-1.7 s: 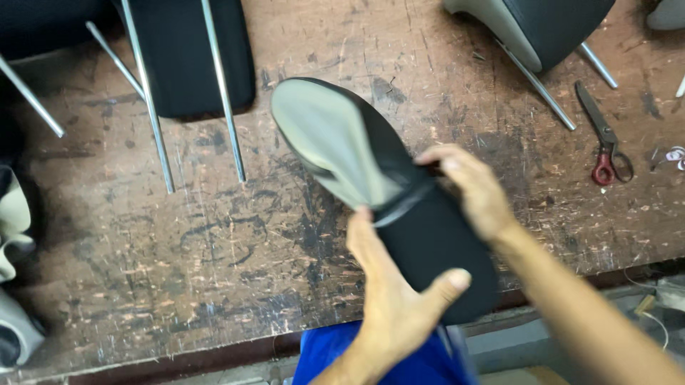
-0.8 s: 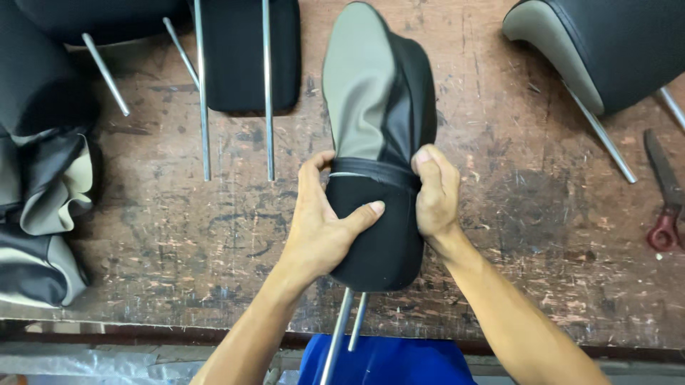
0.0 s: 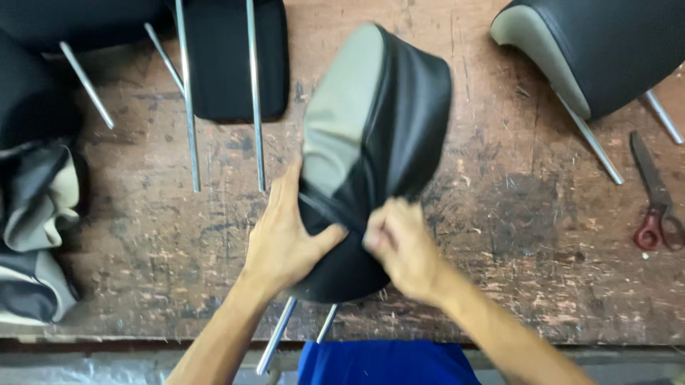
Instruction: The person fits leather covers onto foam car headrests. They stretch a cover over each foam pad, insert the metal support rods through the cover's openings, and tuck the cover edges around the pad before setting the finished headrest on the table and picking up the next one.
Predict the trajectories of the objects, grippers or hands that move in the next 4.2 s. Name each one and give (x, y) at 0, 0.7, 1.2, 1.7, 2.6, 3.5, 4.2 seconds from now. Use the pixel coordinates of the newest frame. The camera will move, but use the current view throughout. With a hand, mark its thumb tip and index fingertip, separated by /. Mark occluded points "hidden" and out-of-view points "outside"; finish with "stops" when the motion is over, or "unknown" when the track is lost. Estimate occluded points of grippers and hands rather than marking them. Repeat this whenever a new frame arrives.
black foam headrest with metal rods: (340, 262) (346, 266) (447, 257) (409, 278) (356, 248) (345, 253) (387, 239)
black and grey leather headrest cover: (372, 126) (360, 118) (454, 121) (370, 123) (323, 116) (341, 124) (366, 82)
left hand: (345, 229)/(293, 156) (284, 230)/(286, 172) (397, 232)/(379, 181) (393, 220)/(357, 206) (376, 230)/(297, 160) (324, 222)/(278, 157) (300, 209)/(292, 132)
right hand: (370, 234)/(375, 234) (436, 216)/(446, 169) (457, 234)/(518, 159) (400, 247)/(436, 157) (370, 193)/(376, 153) (405, 168)/(402, 154) (552, 178)/(509, 125)

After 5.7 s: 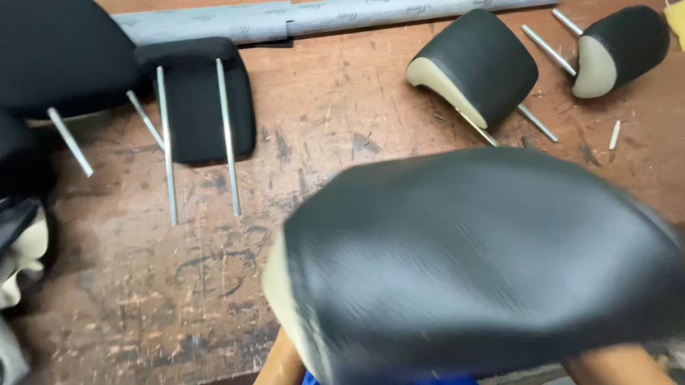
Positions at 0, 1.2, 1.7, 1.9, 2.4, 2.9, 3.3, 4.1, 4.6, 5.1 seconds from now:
black foam headrest with metal rods: hidden (395, 244) (330, 201) (359, 247) (338, 204) hidden hidden (302, 237) (323, 259) (404, 242)
black and grey leather headrest cover: (466, 262) (463, 343) (359, 322) (355, 348) (362, 318) (355, 229) (423, 264) (315, 313) (308, 339) (423, 342)
left hand: (328, 252)/(340, 230) (310, 274)/(321, 248) (337, 171)/(330, 160) (357, 216)/(349, 202) (309, 270)/(296, 230) (307, 216)/(329, 209) (304, 204)/(308, 201) (264, 255)/(299, 246) (251, 235)/(301, 233) (299, 290)/(315, 281)
right hand: (573, 246)/(511, 230) (513, 242)/(462, 232) (402, 277)/(378, 253) (402, 298)/(380, 269) (411, 252)/(401, 243) (403, 167)/(389, 172) (412, 168)/(392, 175) (314, 247)/(312, 239) (472, 350)/(429, 329) (464, 242)/(428, 220)

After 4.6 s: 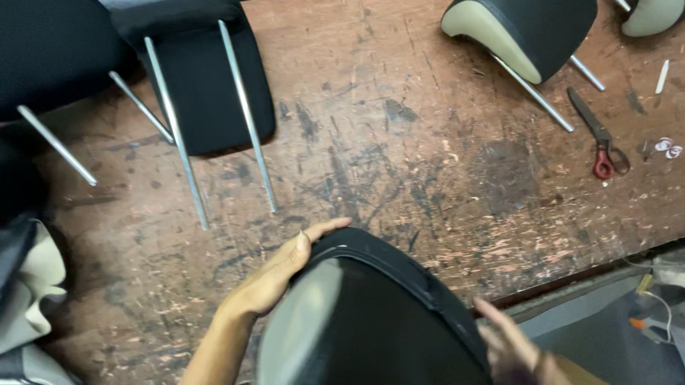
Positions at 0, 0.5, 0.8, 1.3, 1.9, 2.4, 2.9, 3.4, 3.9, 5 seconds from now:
black foam headrest with metal rods: (369, 242) (449, 213) (443, 242) (436, 223) (378, 205) (424, 263) (408, 298) (401, 291) (482, 297) (492, 247)
black and grey leather headrest cover: (369, 326) (479, 311) (514, 334) (486, 323) (387, 302) (486, 345) (476, 362) (477, 350) (489, 358) (504, 329)
left hand: (313, 238)/(352, 221) (331, 266)/(345, 255) (368, 317)/(370, 270) (456, 255)/(418, 195) (330, 216)/(353, 195) (425, 291)/(395, 239) (408, 339)/(395, 277) (391, 303)/(399, 281) (409, 299)/(414, 281) (490, 281)/(472, 240)
right hand: (525, 313)/(473, 293) (556, 223)/(489, 193) (504, 252)/(459, 203) (450, 235)/(441, 193) (518, 244)/(436, 194) (444, 286)/(407, 234) (419, 335)/(391, 270) (410, 294)/(398, 273) (594, 316)/(532, 298) (543, 280)/(483, 220)

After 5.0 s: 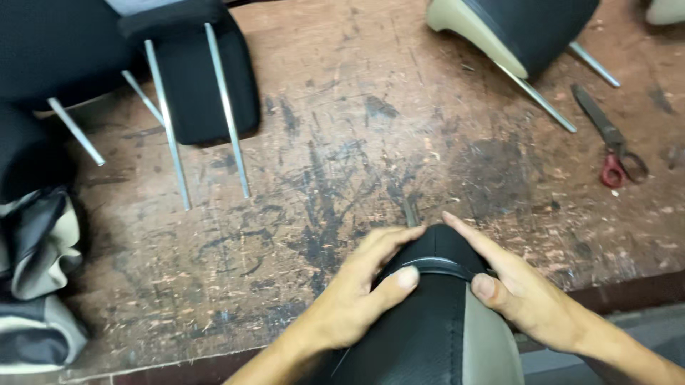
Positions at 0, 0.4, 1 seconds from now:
black foam headrest with metal rods: (439, 246) (419, 252) (426, 263)
black and grey leather headrest cover: (439, 332) (418, 320) (389, 323)
left hand: (415, 277)/(418, 237) (405, 266)/(376, 275) (409, 230)/(391, 264)
right hand: (483, 284)/(451, 220) (437, 281)/(414, 234) (438, 284)/(422, 232)

